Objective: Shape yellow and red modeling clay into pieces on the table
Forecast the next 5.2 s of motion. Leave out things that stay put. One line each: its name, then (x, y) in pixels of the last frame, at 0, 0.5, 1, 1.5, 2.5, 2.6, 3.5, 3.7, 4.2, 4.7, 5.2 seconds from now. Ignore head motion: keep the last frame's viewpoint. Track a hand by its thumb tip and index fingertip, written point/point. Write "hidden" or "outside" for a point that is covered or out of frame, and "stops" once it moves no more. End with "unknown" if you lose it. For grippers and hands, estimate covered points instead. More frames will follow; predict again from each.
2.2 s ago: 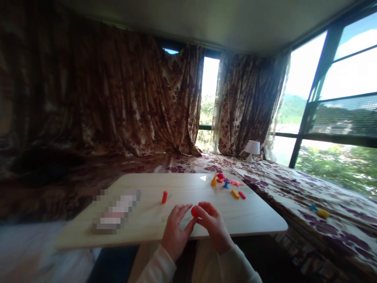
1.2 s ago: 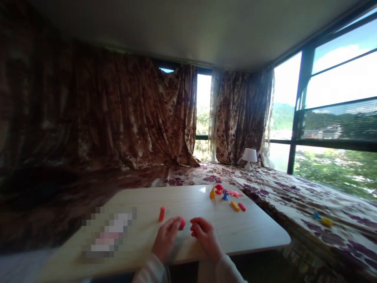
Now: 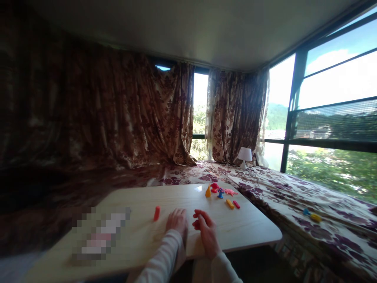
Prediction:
left hand: (191, 217)/(187, 210) (190, 229)/(188, 218) (175, 239)/(180, 228) (173, 231)/(174, 222) (192, 223)/(188, 216) (187, 220)/(184, 214) (173, 233)/(173, 222) (181, 243)/(184, 232) (171, 233)/(173, 223) (193, 219)/(189, 211) (185, 243)/(189, 230)

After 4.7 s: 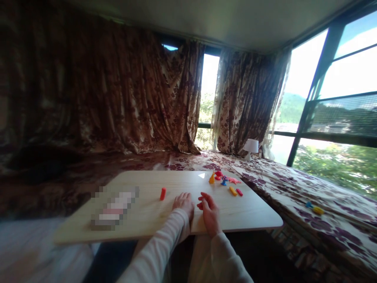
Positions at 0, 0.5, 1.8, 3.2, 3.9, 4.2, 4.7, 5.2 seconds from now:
left hand: (196, 203)/(193, 195) (188, 222)/(193, 212) (179, 227)/(186, 214) (181, 227)/(185, 213) (181, 226)/(184, 213) (199, 206)/(196, 198) (189, 223)/(191, 213) (181, 212)/(178, 204)

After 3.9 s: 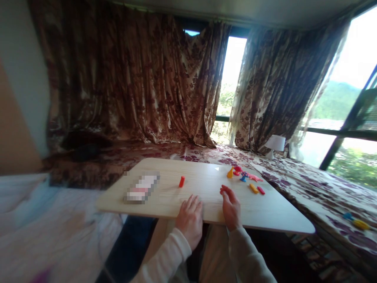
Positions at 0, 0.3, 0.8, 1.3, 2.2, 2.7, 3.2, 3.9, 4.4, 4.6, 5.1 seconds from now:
red clay ball: hidden hidden hidden hidden hidden hidden hidden (200, 200) (206, 195) (208, 193) (204, 180)
red clay cylinder: (181, 182) (181, 182) (181, 182) (181, 182) (181, 182) (181, 182) (181, 182) (181, 182) (181, 182) (181, 182) (197, 187)
left hand: (200, 213)/(203, 202) (218, 197)/(214, 189) (208, 211)/(209, 203) (199, 200)/(197, 192) (211, 210)/(210, 198) (198, 204)/(197, 194) (209, 193)/(205, 186) (204, 201)/(203, 196) (206, 193)/(205, 194) (191, 184)/(189, 181) (199, 187)/(197, 184)
right hand: (223, 191)/(221, 186) (223, 192)/(221, 187) (223, 192)/(220, 187) (222, 191)/(220, 187) (223, 191)/(220, 187) (222, 192)/(219, 188) (222, 192)/(219, 188) (221, 192)/(218, 188) (206, 199)/(206, 190) (209, 195)/(209, 189) (205, 183)/(203, 176)

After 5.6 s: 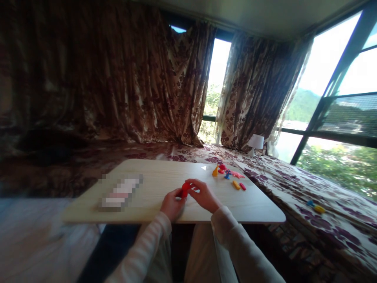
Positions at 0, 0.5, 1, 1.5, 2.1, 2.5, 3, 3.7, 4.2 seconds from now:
red clay ball: (186, 187) (185, 188) (184, 188) (184, 189) (173, 173) (141, 156) (115, 161) (115, 173) (114, 173)
red clay cylinder: (184, 194) (183, 195) (183, 195) (183, 195) (171, 180) (140, 162) (112, 168) (112, 180) (112, 181)
left hand: (189, 193)/(188, 190) (188, 192)/(188, 191) (189, 192)/(188, 192) (189, 192)/(188, 192) (174, 180)/(173, 178) (144, 163)/(143, 162) (118, 169)/(115, 168) (118, 182)/(114, 181) (117, 183)/(114, 181)
right hand: (186, 189)/(184, 183) (186, 188)/(184, 184) (185, 190)/(183, 185) (185, 190)/(182, 186) (185, 169)/(180, 168) (186, 186)/(182, 186) (184, 191)/(182, 191) (183, 191)/(181, 193) (183, 192)/(181, 194)

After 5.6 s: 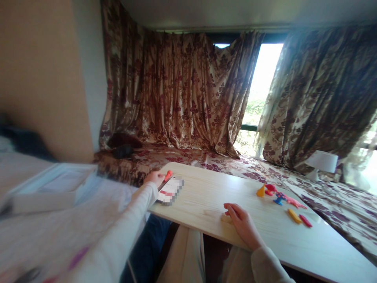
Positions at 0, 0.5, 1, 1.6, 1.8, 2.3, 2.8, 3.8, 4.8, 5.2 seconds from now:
red clay ball: (170, 173) (172, 173) (175, 165) (223, 193) (224, 197) (225, 196) (225, 198) (225, 197) (228, 197) (229, 198)
red clay cylinder: (167, 178) (170, 174) (173, 169) (220, 200) (221, 204) (220, 204) (221, 205) (219, 205) (220, 203) (218, 201)
left hand: (166, 177)/(163, 176) (171, 172)/(169, 171) (174, 168)/(172, 168) (221, 201)/(218, 200) (221, 203)/(218, 202) (222, 205)/(219, 203) (223, 205)/(220, 203) (223, 205)/(220, 203) (222, 204)/(219, 201) (218, 200)/(216, 197)
right hand: (226, 204)/(222, 207) (226, 204)/(223, 208) (227, 204)/(222, 206) (230, 203)/(230, 192) (230, 203)/(229, 191) (231, 204)/(227, 193) (230, 205)/(227, 193) (228, 200)/(227, 193) (230, 198)/(228, 193) (231, 197)/(228, 196)

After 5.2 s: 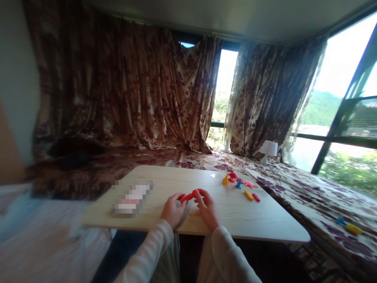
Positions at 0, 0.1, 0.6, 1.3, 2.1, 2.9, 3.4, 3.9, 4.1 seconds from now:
red clay ball: (196, 193) (196, 194) (195, 195) (192, 194) (188, 194) (187, 194) stops
right hand: (196, 192)/(194, 191) (197, 192)/(195, 190) (196, 193)/(194, 192) (192, 195)/(190, 190) (187, 195)/(184, 190) (185, 198)/(182, 191) (188, 208)/(188, 194) (186, 204)/(185, 198) (187, 206)/(185, 202)

